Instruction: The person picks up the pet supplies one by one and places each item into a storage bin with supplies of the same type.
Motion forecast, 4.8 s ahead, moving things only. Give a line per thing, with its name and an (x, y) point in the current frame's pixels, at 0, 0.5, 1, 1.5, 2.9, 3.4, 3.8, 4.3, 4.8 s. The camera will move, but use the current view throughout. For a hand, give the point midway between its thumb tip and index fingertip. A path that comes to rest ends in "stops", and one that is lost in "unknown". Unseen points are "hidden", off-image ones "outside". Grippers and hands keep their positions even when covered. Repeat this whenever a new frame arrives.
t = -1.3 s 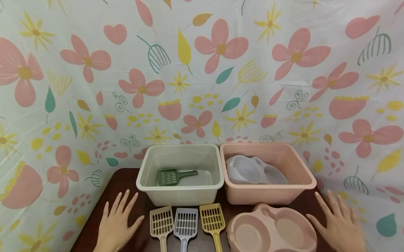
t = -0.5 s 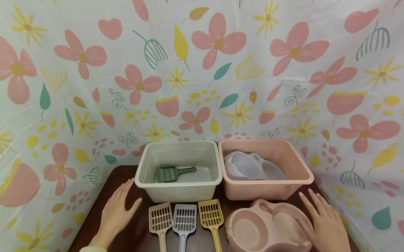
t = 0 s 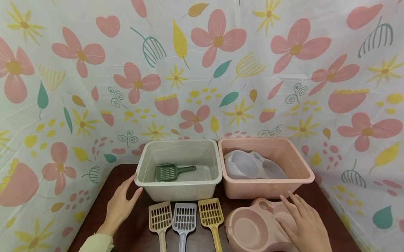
right hand: (285, 209) (268, 213) (250, 217) (238, 224) unknown

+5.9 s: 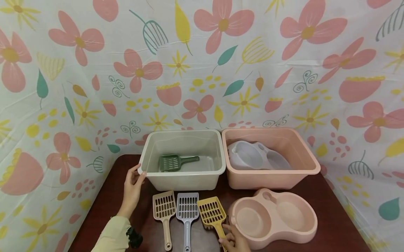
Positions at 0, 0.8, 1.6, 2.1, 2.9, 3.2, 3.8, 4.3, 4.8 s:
yellow litter scoop: (213, 216) (210, 211) (210, 201) (211, 188) (205, 176) (201, 169) (202, 161) (201, 154) (198, 149)
right hand: (227, 231) (226, 235) (226, 225) (227, 211) (221, 195) (218, 189) (217, 179) (216, 171) (212, 162)

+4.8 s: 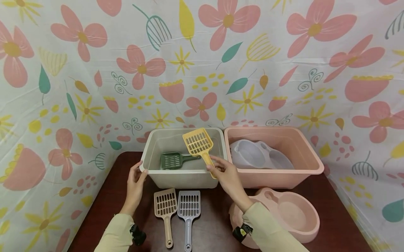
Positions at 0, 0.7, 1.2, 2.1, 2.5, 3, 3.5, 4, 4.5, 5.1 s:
yellow litter scoop: (200, 147) (202, 141) (202, 142) (195, 166) stops
right hand: (215, 161) (213, 151) (213, 151) (214, 154) (214, 154) (212, 160) (210, 169) (209, 178) (208, 187) (205, 198)

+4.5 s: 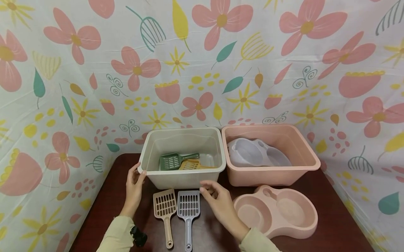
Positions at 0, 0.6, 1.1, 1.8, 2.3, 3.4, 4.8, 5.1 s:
right hand: (206, 186) (204, 197) (202, 203) (201, 215) (201, 223) (198, 234) stops

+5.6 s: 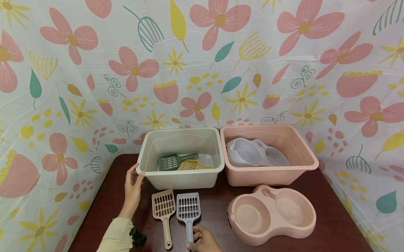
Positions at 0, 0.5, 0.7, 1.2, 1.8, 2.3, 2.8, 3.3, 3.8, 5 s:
pale lavender litter scoop: (189, 211) (188, 212) (187, 213) (188, 213) (190, 210) (191, 206) (194, 199) (197, 187) (199, 175) (199, 149)
right hand: (195, 238) (195, 241) (195, 242) (196, 244) (200, 243) (200, 239) (203, 231) (206, 218) (207, 204) (204, 174)

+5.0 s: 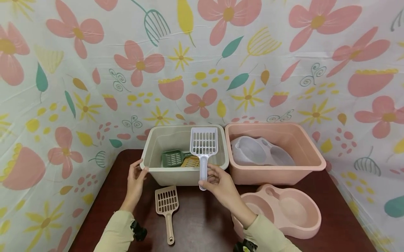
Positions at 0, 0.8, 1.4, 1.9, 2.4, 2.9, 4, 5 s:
pale lavender litter scoop: (204, 147) (207, 138) (205, 134) (206, 134) (208, 136) (198, 156) stops
right hand: (209, 172) (213, 161) (214, 155) (215, 153) (216, 154) (217, 151) (202, 169) (189, 193)

